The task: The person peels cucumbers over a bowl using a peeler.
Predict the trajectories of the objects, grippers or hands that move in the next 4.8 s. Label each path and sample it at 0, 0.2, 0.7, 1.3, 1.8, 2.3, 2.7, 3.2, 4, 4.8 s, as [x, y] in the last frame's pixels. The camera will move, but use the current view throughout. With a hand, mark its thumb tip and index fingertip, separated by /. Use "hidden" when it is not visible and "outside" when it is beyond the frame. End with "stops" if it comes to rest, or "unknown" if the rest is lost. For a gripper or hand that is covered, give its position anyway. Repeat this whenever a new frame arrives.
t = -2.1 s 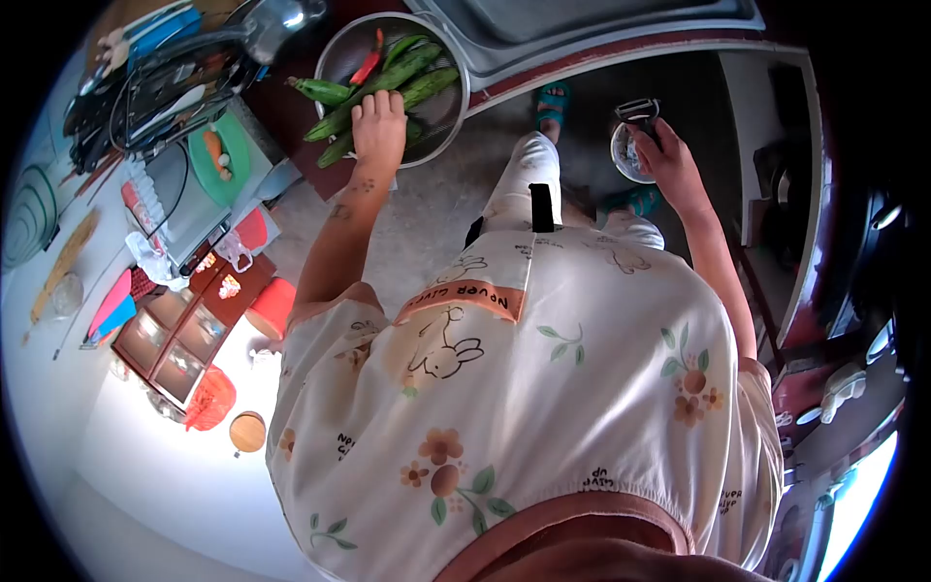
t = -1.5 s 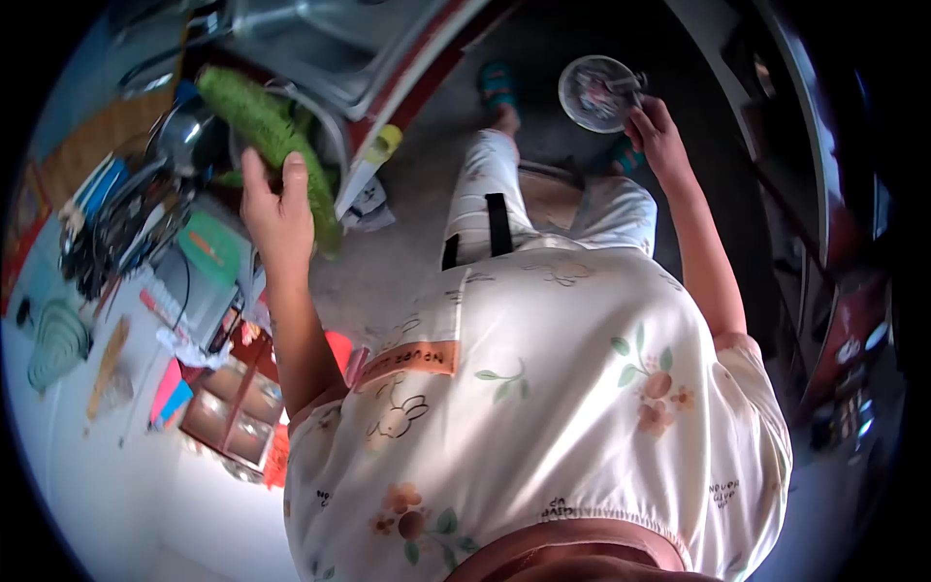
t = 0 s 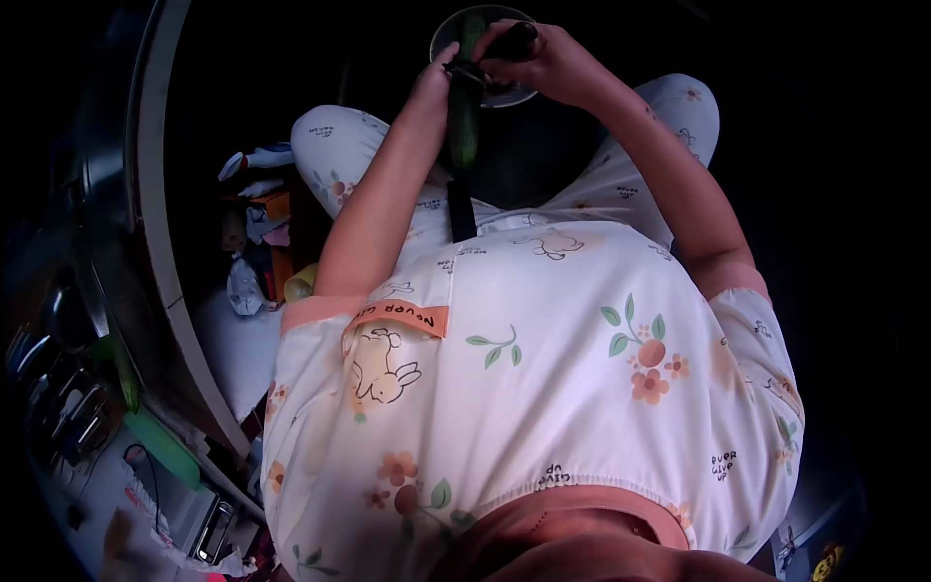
cucumber: [465, 95] [464, 120] [452, 100] [461, 89] [453, 91] stops
black-handled peeler: [492, 54] [497, 60] [533, 23] [493, 54] [527, 26] [485, 60] [524, 29] [488, 59] [523, 27] [519, 33]
left hand: [450, 42]/[483, 46] [456, 66]/[485, 73] [452, 52]/[475, 65] [451, 45]/[479, 53] [453, 43]/[478, 63] [447, 48]/[471, 57] [452, 48]/[479, 65] [445, 51]/[466, 61] [440, 48]/[461, 60] [450, 50]/[475, 66]
right hand: [487, 68]/[479, 56] [497, 73]/[495, 72] [519, 27]/[528, 32] [484, 62]/[478, 58] [513, 28]/[521, 31] [477, 69]/[469, 68] [511, 30]/[512, 32] [475, 71]/[467, 70] [514, 17]/[519, 14] [509, 31]/[511, 30]

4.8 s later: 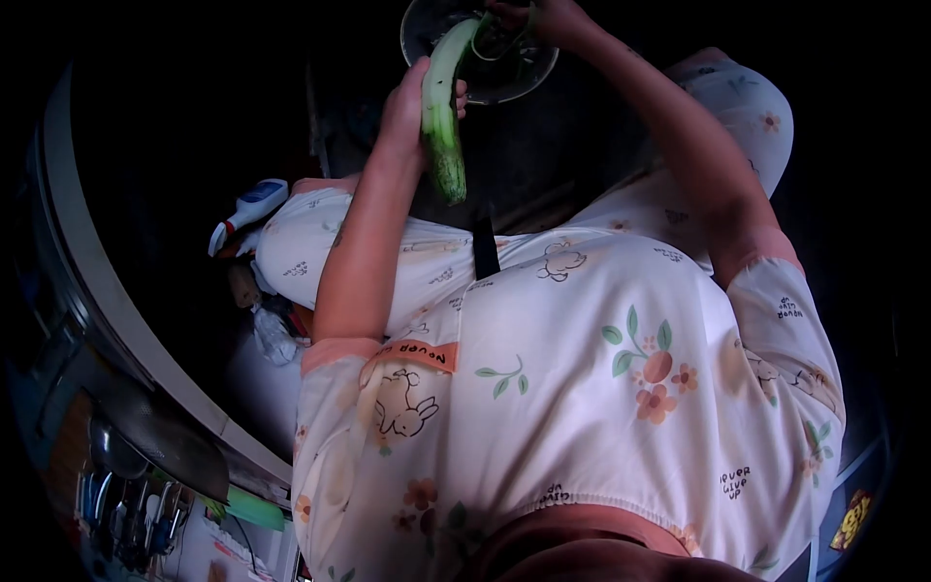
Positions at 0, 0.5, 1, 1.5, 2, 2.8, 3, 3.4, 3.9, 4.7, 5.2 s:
black-handled peeler: [503, 10] [487, 51] [493, 22] [488, 41] [483, 63] [499, 29] [502, 22] [508, 9] [505, 17] [479, 97] [475, 26]
left hand: [423, 56]/[459, 68] [409, 63]/[444, 61] [427, 59]/[463, 67] [422, 56]/[455, 68] [423, 57]/[453, 60] [442, 63]/[460, 74] [442, 69]/[457, 70] [444, 79]/[442, 64] [445, 89]/[447, 73] [414, 57]/[444, 65] [425, 59]/[461, 73]
right hand: [490, 11]/[492, 8] [485, 71]/[469, 67] [488, 23]/[482, 16] outside [478, 77]/[465, 75] outside outside [499, 3]/[491, 6] [489, 17]/[494, 27] [469, 133]/[450, 130] [484, 37]/[470, 32]

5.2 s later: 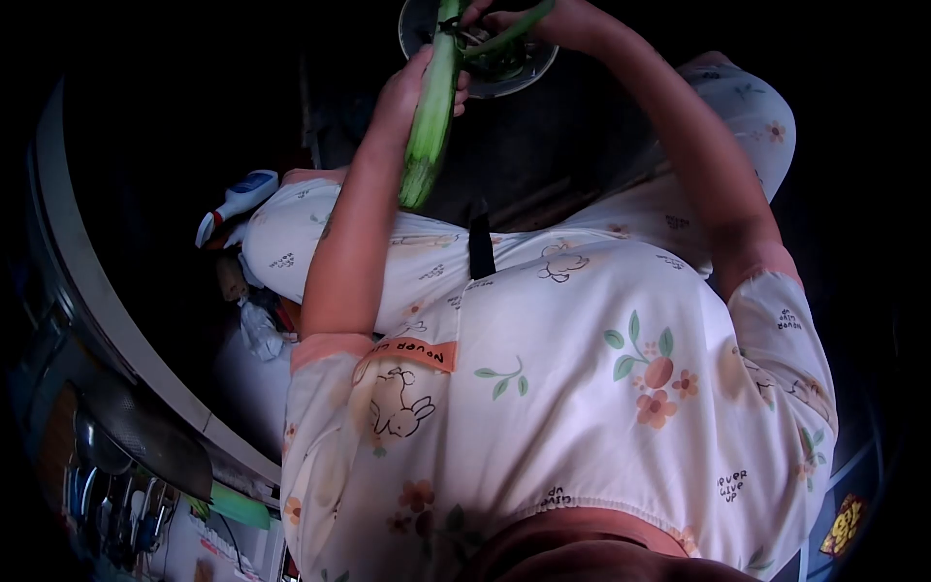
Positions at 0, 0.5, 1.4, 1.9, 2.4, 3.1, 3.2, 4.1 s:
black-handled peeler: [477, 15] [478, 12] [479, 8] [472, 33] [476, 49] [473, 13] [483, 59] hidden
left hand: [424, 46]/[460, 63] [411, 43]/[448, 59] [430, 44]/[464, 65] [411, 50]/[447, 61] [413, 41]/[453, 46] [417, 48]/[446, 55] [411, 45]/[443, 55] [425, 37]/[465, 53]
right hand: [486, 25]/[471, 21] outside [489, 1]/outside [470, 45]/[458, 39] [468, 62]/[456, 54] [479, 8]/[476, 8] [473, 87]/[457, 79] outside

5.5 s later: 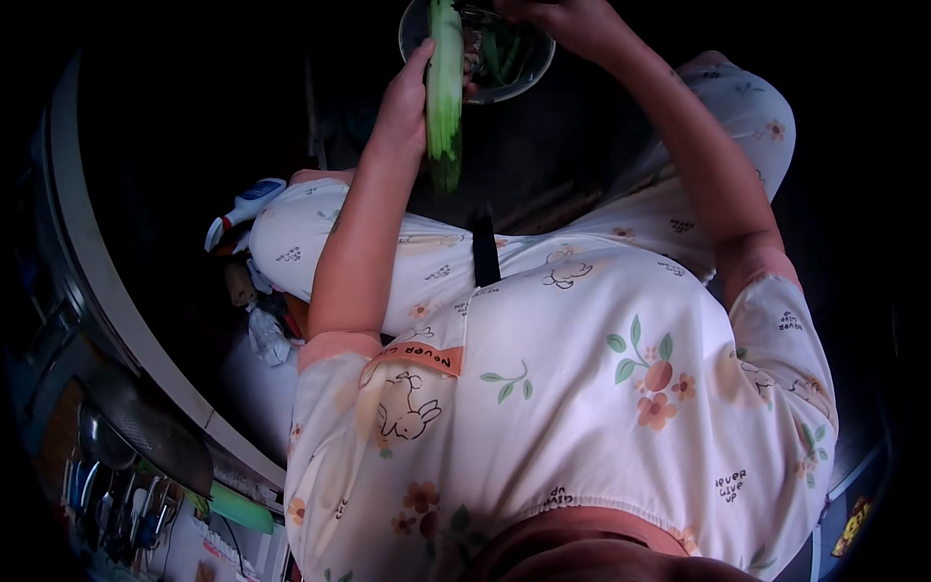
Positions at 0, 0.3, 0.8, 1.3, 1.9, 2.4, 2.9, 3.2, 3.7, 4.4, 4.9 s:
cucumber: [445, 90] [452, 89] [456, 74] [452, 66] [449, 76] [412, 103] [402, 102] [386, 105] [385, 101] [421, 92] [435, 101]
black-handled peeler: [492, 10] outside [475, 23] [492, 10] [488, 9] [495, 13] [505, 13] [481, 22] stops
left hand: [429, 44]/[456, 50] [443, 50]/[463, 52] [478, 75]/[465, 64] [467, 76]/[459, 75] [464, 80]/[447, 63] [457, 88]/[443, 61] [445, 87]/[443, 51] [443, 82]/[454, 49] [435, 79]/[442, 43] [451, 80]/[433, 56] [465, 71]/[461, 62]
right hand: [495, 2]/outside outside [473, 17]/[470, 11] outside [485, 0]/[488, 0] [494, 3]/[503, 8] [501, 1]/[506, 8] [478, 12]/[485, 17] [481, 3]/[489, 14] [479, 9]/[482, 11] [480, 7]/[478, 10]

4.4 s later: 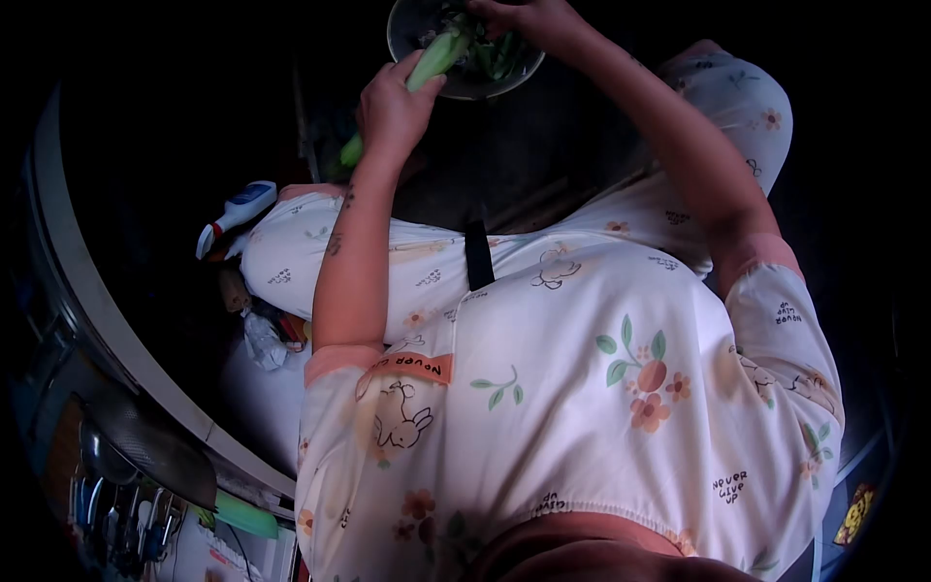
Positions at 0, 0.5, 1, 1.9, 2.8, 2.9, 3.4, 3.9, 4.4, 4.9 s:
cucumber: [409, 92] [423, 100] [428, 93] [420, 94] [430, 84] [432, 82] [380, 71] [338, 58] [343, 53] [338, 46]
black-handled peeler: [468, 13] [471, 15] [485, 18] [508, 24] [467, 28] [471, 20] [500, 72] [499, 99] [498, 123] [497, 144]
left hand: [440, 78]/[421, 53] [454, 69]/[450, 59] [439, 64]/[449, 59] [448, 82]/[451, 70] [463, 88]/[454, 72] [462, 87]/[450, 70] [411, 50]/[400, 41] [325, 35]/[342, 35] [325, 37]/[346, 36] [302, 26]/[334, 18]
right hand: [468, 4]/[470, 5] [469, 2]/[467, 4] outside [497, 43]/[477, 42] [460, 55]/[466, 38] [462, 38]/[467, 26] [497, 100]/[488, 93] [508, 108]/[504, 103] [511, 119]/[510, 115] [512, 154]/[508, 144]

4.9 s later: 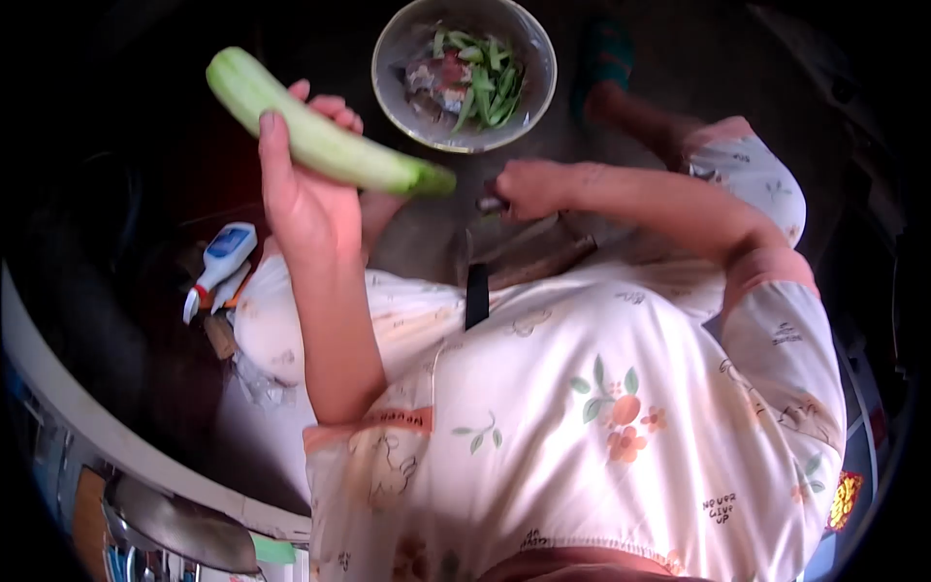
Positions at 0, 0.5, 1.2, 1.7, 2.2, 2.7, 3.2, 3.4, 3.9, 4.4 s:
cucumber: [316, 138] [324, 151] [455, 198] [449, 201] [442, 210] [439, 222] [440, 214] [443, 220] [441, 221] [443, 211]
black-handled peeler: [493, 202] [541, 161] [562, 60] [496, 93] [489, 59] [481, 103] [487, 108] [496, 63] [488, 88] [487, 111]
left hand: [265, 118]/[307, 88] [182, 245]/[259, 129] [454, 149]/[472, 117] [467, 156]/[473, 125] [461, 172]/[466, 154] [454, 172]/[459, 140] [445, 162]/[460, 147] [452, 168]/[470, 159] [456, 165]/[465, 137] [446, 149]/[460, 145]
right hand: [509, 216]/[504, 200] [495, 117]/[477, 135] outside/[525, 50] [488, 113]/[476, 100] [487, 88]/[486, 75] [471, 127]/[458, 117] [472, 131]/[456, 123] [484, 80]/[475, 74] [477, 102]/[463, 96] [469, 130]/[453, 120]

